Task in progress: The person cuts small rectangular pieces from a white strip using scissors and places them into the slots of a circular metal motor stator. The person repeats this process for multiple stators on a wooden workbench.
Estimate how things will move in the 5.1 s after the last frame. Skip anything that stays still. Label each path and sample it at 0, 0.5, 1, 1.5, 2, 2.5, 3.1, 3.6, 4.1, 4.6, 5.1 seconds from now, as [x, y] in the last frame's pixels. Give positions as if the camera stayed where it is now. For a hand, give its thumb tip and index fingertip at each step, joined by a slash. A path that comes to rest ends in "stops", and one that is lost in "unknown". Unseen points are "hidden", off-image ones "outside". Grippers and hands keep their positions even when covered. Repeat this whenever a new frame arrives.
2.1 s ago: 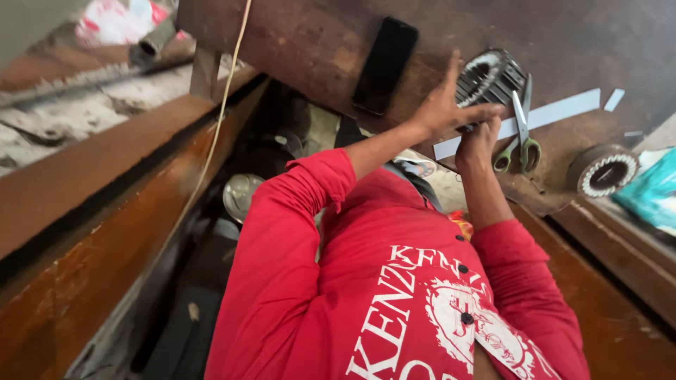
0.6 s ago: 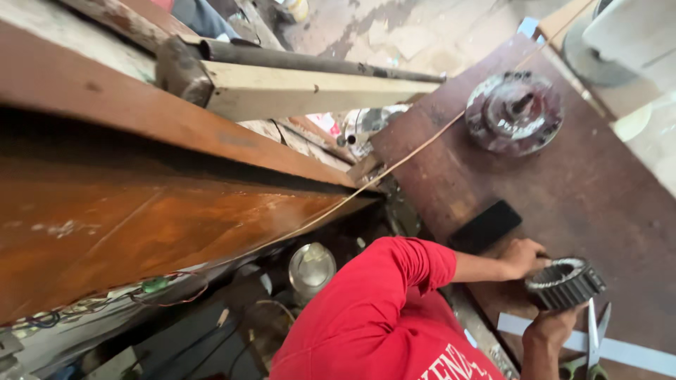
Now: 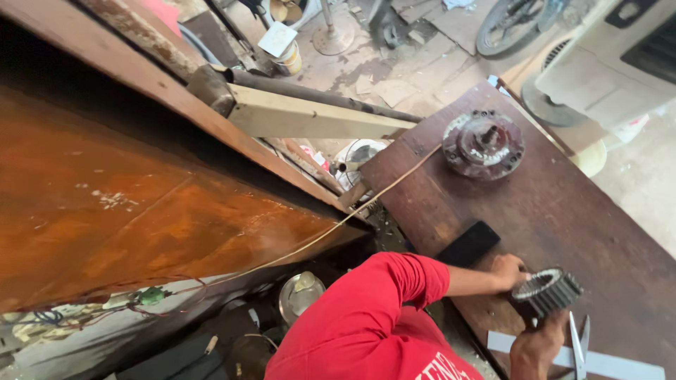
dark ribbed motor stator: [546, 294] outside outside stops
green-handled scissors: [580, 362] [580, 362] [580, 362] [580, 362] [580, 362] [580, 362] [580, 362] [580, 362] [571, 347] [490, 356] [497, 348]
long white strip: [576, 359] [576, 359] [576, 359] [576, 359] [576, 359] [562, 337] [558, 338] [556, 341] [548, 333] [565, 338] [566, 339]
small white rectangular piece: hidden [593, 348] [593, 348] [593, 348] [556, 313] [534, 298] [489, 327] [480, 317] [473, 311] [482, 312] [481, 312]
left hand: [544, 276]/[533, 266] [489, 303]/[486, 298] [484, 322]/[482, 316] [548, 319]/[542, 310] [485, 327]/[471, 328] [474, 315]/[466, 318] [473, 318]/[476, 315] [472, 310]/[473, 308] [467, 305]/[467, 303] [476, 305]/[475, 303] [477, 303]/[476, 302]
right hand: [560, 310]/[547, 297] [612, 283]/[637, 292] [563, 338]/[579, 337] [575, 377]/[595, 376] [538, 319]/[553, 312] [521, 301]/[532, 290] [493, 325]/[495, 322] [553, 373]/[579, 364] [543, 365]/[579, 362] [470, 377]/[475, 346] [471, 362]/[479, 332]

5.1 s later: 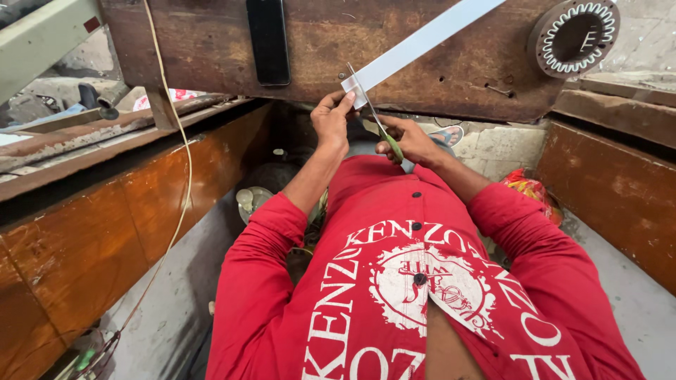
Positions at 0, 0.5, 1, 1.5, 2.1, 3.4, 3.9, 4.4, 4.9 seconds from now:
dark ribbed motor stator: outside outside outside outside [393, 40] [391, 47] [391, 45] outside outside
green-handled scissors: [378, 120] [384, 110] [512, 37] stops
long white strip: [428, 38] [439, 36] [490, 9] [495, 30] stops
small white rectangular piece: [357, 97] [363, 99] [404, 82] [452, 62] [452, 62] [452, 62] [452, 62] [445, 55] [458, 60]
small white rectangular piece: hidden hidden hidden [519, 79] [425, 65] [399, 78] hidden hidden hidden
left hand: [350, 93]/[349, 91] [357, 98]/[357, 98] [426, 60]/[434, 50] outside [370, 14]/[376, 34] [371, 25]/[379, 42] [377, 31]/[385, 43] outside [424, 30]/[419, 19]
right hand: [377, 150]/[370, 116] [378, 140]/[372, 102] [453, 64]/[460, 39] [507, 89]/[518, 84] [431, 60]/[436, 51] [400, 85]/[405, 71] [396, 75]/[417, 67] [448, 59]/[455, 42] [466, 61]/[464, 49]

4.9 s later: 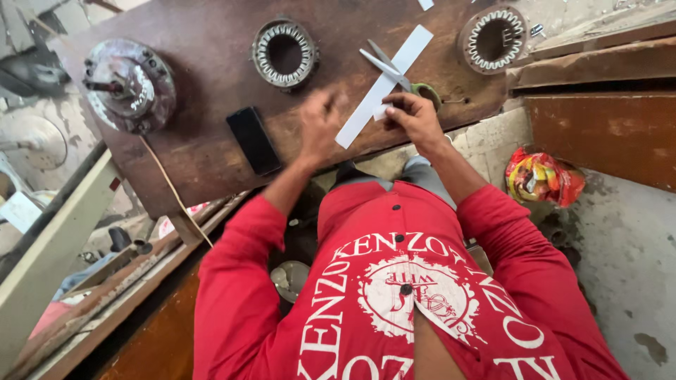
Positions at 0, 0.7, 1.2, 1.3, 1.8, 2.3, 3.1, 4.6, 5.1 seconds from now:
dark ribbed motor stator: [285, 54] [285, 54] [285, 54] [285, 54] [285, 54] [285, 54] [285, 54] [285, 54] [279, 32]
rusty brown motor stator: [493, 39] [493, 39] [493, 39] [493, 39] [487, 102] [463, 99] [460, 100] outside outside
small white rectangular piece: [381, 111] [428, 135] [488, 153] [502, 152] [484, 145] [464, 116] hidden hidden hidden
left hand: [343, 100]/[337, 92] [420, 133]/[424, 128] [471, 151]/[478, 126] [450, 113]/[466, 80] [474, 73]/[472, 90] [473, 73]/[463, 88] [477, 77]/[459, 89] [310, 163]/[311, 162] [323, 155]/[323, 154]
right hand: [388, 109]/[383, 100] [432, 135]/[431, 128] [494, 156]/[495, 154] [504, 159]/[505, 157] [484, 151]/[491, 150] [461, 120]/[468, 124] [458, 118]/[470, 106] [346, 11]/outside [320, 55]/[305, 41]

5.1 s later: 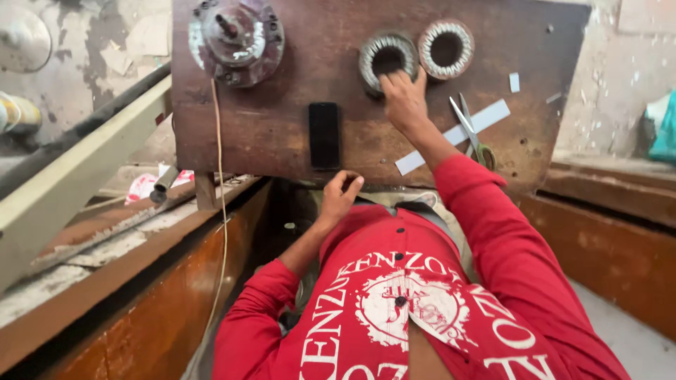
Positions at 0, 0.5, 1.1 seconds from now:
dark ribbed motor stator: [388, 62] [422, 58] [422, 58]
green-handled scissors: [472, 137] [494, 121] [444, 130]
long white strip: [453, 137] [453, 137] [389, 102]
left hand: [360, 177]/[358, 175] [400, 182]/[400, 170] [349, 124]/[339, 84]
right hand: [388, 88]/[380, 71] [476, 132]/[488, 117] [428, 132]/[431, 112]

